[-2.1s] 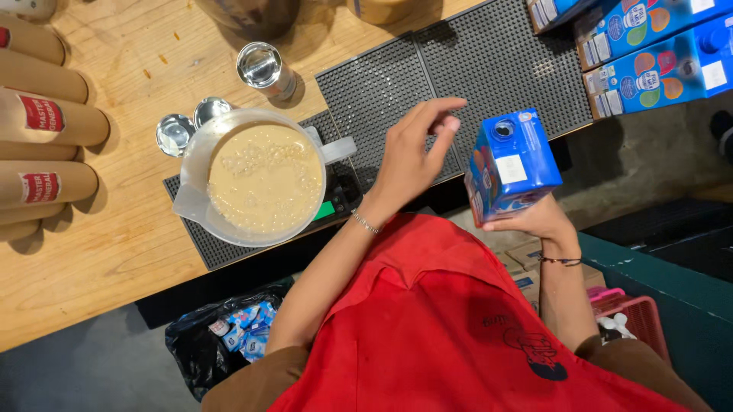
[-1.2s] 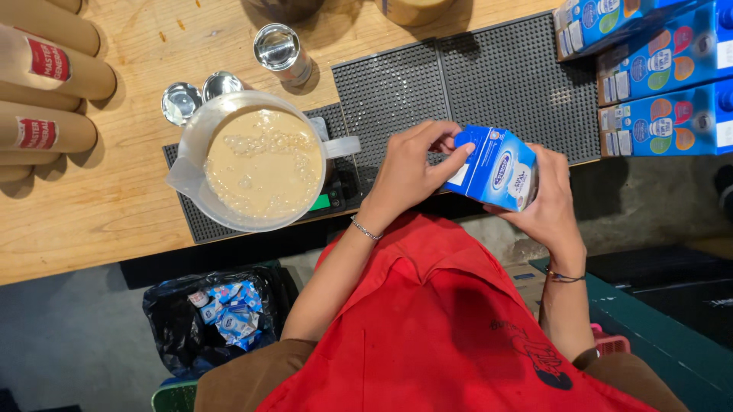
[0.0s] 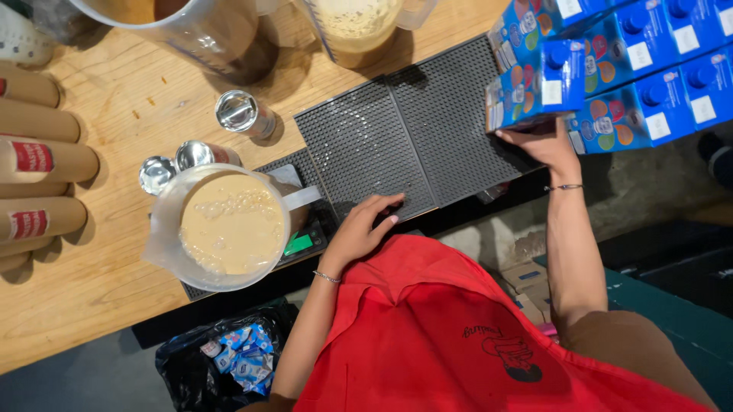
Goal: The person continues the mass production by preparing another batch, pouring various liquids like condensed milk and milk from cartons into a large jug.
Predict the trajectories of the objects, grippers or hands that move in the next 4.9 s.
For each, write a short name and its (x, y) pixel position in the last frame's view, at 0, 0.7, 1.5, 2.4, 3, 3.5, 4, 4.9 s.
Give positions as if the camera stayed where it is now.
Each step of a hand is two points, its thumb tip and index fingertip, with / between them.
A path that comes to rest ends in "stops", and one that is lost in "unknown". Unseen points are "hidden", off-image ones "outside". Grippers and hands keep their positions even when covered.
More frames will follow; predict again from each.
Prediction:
blue milk carton: (536, 87) (524, 100) (524, 100) (524, 100) (524, 100) (524, 100) (524, 100) hidden
clear plastic measuring jug: (222, 227) (220, 228) (129, 266) (30, 302) (19, 310) stops
left hand: (397, 223)/(406, 199) (238, 303)/(167, 251) (134, 341)/(50, 300) (64, 355)/(17, 331) (110, 309)/(86, 310) (114, 311)/(100, 309) (59, 332)/(62, 323) (79, 323)/(72, 319)
right hand: (488, 141)/(510, 106) (314, 204)/(309, 178) (185, 225)/(221, 237) (39, 231)/(50, 233) outside unknown

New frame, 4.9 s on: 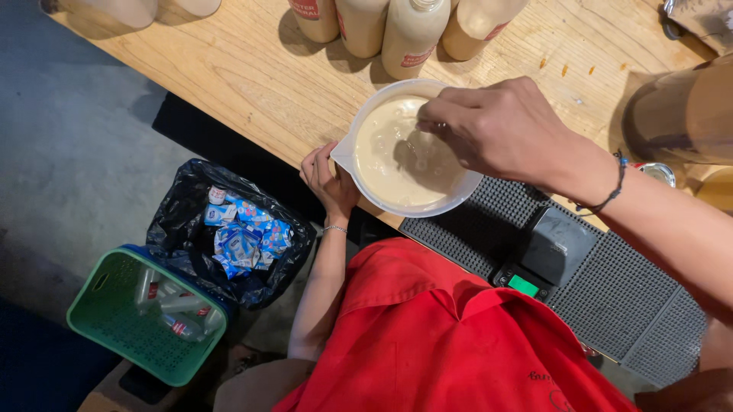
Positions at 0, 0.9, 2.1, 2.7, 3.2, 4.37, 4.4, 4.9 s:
long metal bar spoon: (421, 130) (418, 149) (424, 161) (427, 106) (412, 134) (431, 122) (430, 118) (423, 148)
right hand: (434, 136)/(428, 136) (414, 149)/(419, 159) (424, 157)/(430, 162) (430, 115)/(424, 116) (409, 134)/(405, 137) (429, 126)/(422, 127) (421, 130)/(416, 132) (419, 156)/(419, 160)

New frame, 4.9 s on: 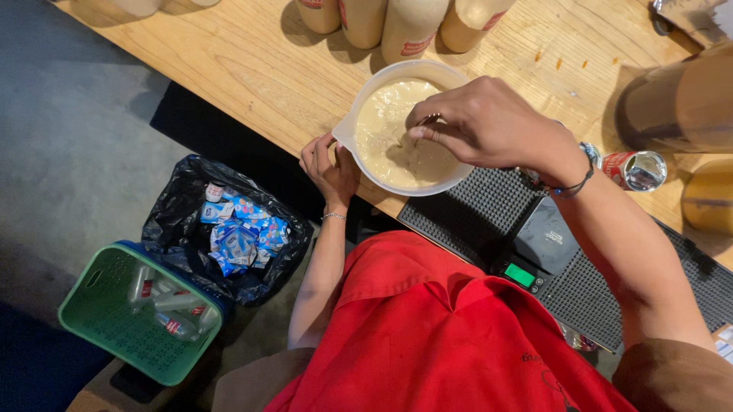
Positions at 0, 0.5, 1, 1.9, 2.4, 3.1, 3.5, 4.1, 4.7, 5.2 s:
long metal bar spoon: (419, 128) (427, 120) (391, 121) (401, 117) (408, 145) (398, 154) (397, 131) (426, 131) (415, 126) (459, 129)
right hand: (415, 136)/(415, 141) (422, 130)/(418, 137) (403, 127)/(404, 135) (404, 122)/(403, 130) (412, 142)/(419, 152) (400, 149)/(408, 159) (401, 132)/(405, 141) (423, 129)/(433, 138) (405, 128)/(413, 133) (460, 125)/(462, 125)

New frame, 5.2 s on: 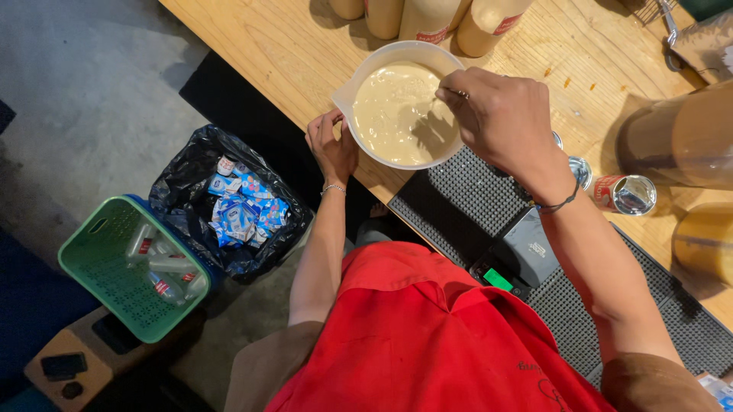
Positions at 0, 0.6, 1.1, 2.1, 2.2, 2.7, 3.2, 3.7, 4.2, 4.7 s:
clear plastic measuring jug: (407, 105) (407, 105) (407, 105) (407, 105) (407, 105) (407, 105) (413, 109) (410, 109) (461, 162) (512, 209)
long metal bar spoon: (447, 98) (544, 113) (602, 120) outside hidden hidden hidden hidden hidden hidden
clear plastic bottle with red label: (490, 23) (490, 23) (490, 23) (490, 23) (490, 23) (490, 23) (490, 23) (490, 23) (490, 23) (505, 17)
left hand: (346, 124)/(347, 118) (346, 130)/(345, 121) (353, 132)/(344, 115) (355, 126)/(347, 111) (352, 128)/(347, 114) (344, 123)/(347, 104) (388, 165)/(360, 87) (303, 107)/(338, 75) outside (533, 11)/outside
right hand: (448, 94)/(450, 95) (622, 143)/(594, 148) outside outside outside (469, 188)/(479, 137) (473, 88)/(485, 50) (463, 120)/(454, 62) (522, 185)/(525, 135) (568, 253)/(590, 208)

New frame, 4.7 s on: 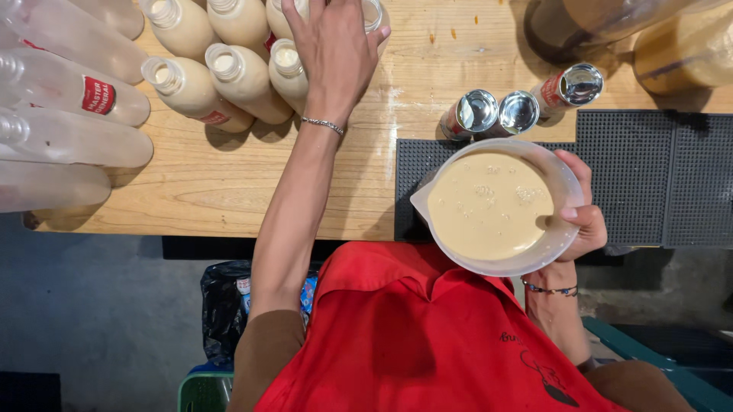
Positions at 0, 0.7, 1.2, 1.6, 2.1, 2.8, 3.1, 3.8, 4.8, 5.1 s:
clear plastic measuring jug: (499, 207) (480, 198) (466, 195) (470, 193) (484, 192) (491, 192) (495, 193) stops
clear plastic bottle with red label: (364, 34) (342, 213) (333, 211) (333, 210) (340, 206) (345, 205) stops
left hand: (387, 38)/(358, 10) (371, 230)/(356, 198) (370, 224)/(352, 195) (382, 228)/(361, 194) (395, 218)/(371, 189) (407, 215)/(379, 189) stops
right hand: (573, 217)/(560, 162) (551, 198)/(531, 139) (531, 190)/(511, 132) (532, 193)/(514, 133) (549, 193)/(532, 135) (554, 197)/(542, 131) (560, 196)/(546, 130) stops

